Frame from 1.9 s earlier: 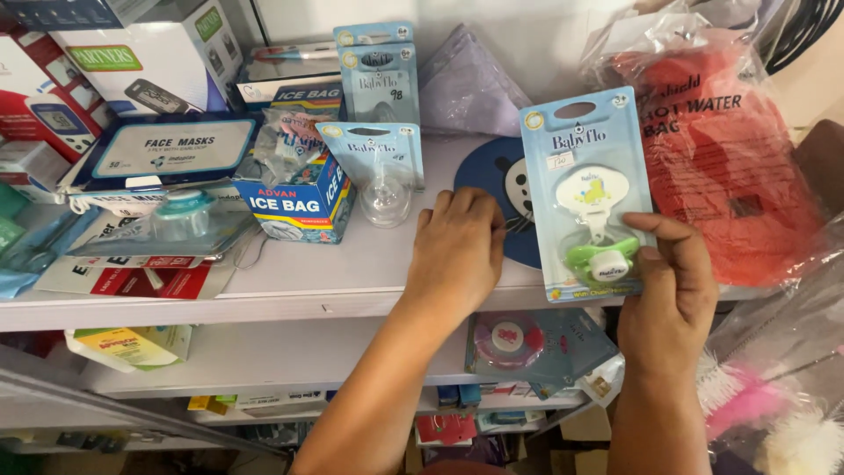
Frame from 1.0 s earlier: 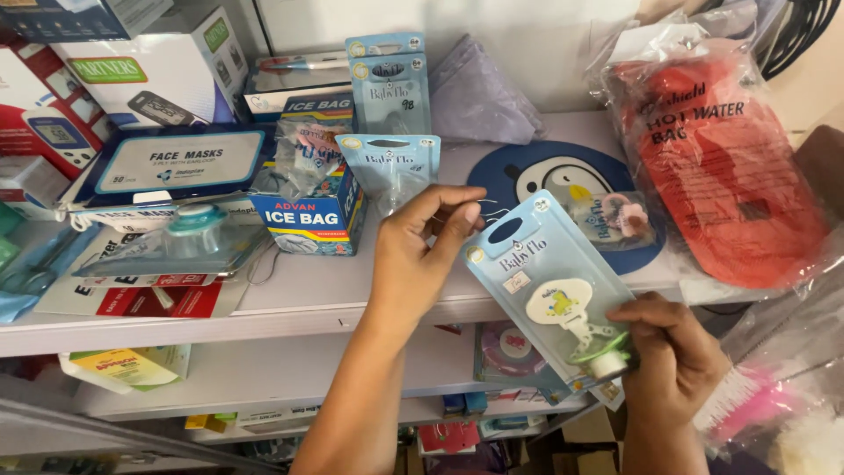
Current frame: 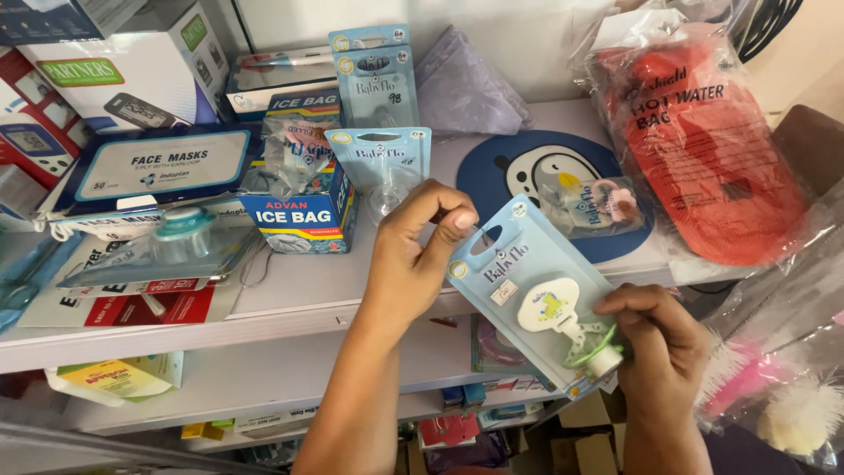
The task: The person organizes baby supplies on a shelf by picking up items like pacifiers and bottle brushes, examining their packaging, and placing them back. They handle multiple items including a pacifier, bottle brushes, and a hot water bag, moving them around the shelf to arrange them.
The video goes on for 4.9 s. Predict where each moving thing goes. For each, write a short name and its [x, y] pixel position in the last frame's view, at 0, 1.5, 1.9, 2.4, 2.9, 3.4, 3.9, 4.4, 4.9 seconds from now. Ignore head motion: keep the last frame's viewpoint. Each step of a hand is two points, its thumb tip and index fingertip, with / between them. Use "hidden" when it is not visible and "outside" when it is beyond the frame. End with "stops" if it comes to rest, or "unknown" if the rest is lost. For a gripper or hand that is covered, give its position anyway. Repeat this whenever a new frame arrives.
green pacifier with clip in blue Babyflo pack: [541, 298] [472, 305] [511, 217] [516, 241] [514, 244] [485, 240] stops
small metal wire hook: [483, 234] [460, 197] [549, 118] [522, 163] hidden hidden hidden hidden hidden
left hand: [474, 213]/[468, 219] [475, 213]/[471, 162] [500, 233]/[492, 176] [530, 257]/[503, 213] [506, 247]/[492, 216] [314, 299]/[303, 295] [152, 325]/[137, 334] [115, 319]/[37, 288] [109, 319]/outside
right hand: [631, 321]/[609, 310] [498, 224]/[496, 207] [542, 128]/[532, 107] [533, 169]/[526, 150] [558, 143]/[553, 138] [379, 262]/[374, 251] [211, 317]/[198, 295] [178, 290]/[149, 262] [191, 275]/[180, 254]

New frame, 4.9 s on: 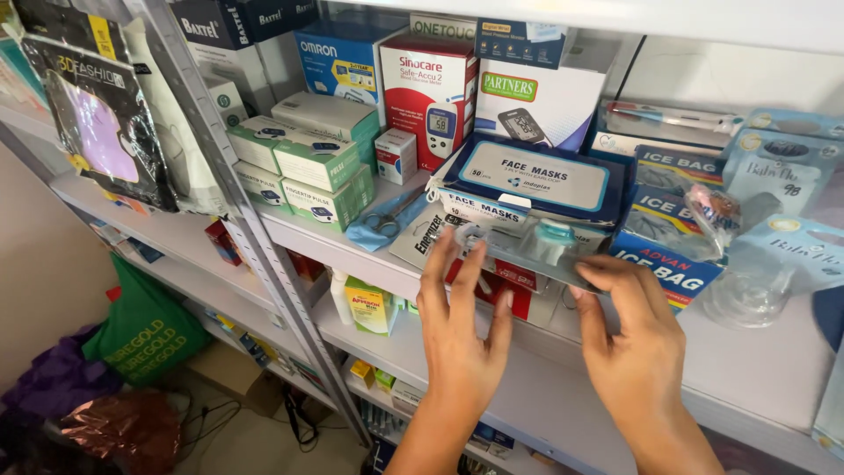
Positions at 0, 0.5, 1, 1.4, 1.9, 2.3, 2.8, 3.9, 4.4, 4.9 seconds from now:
teal pacifier in blue Babyflo pack: [530, 247] [614, 273] [820, 335] outside outside outside outside outside outside outside
left hand: [506, 296]/[478, 243] [568, 315]/[511, 250] [747, 416]/[702, 311] outside outside outside outside outside outside outside
right hand: [579, 289]/[588, 270] [691, 317]/[720, 300] outside outside outside outside outside outside outside outside

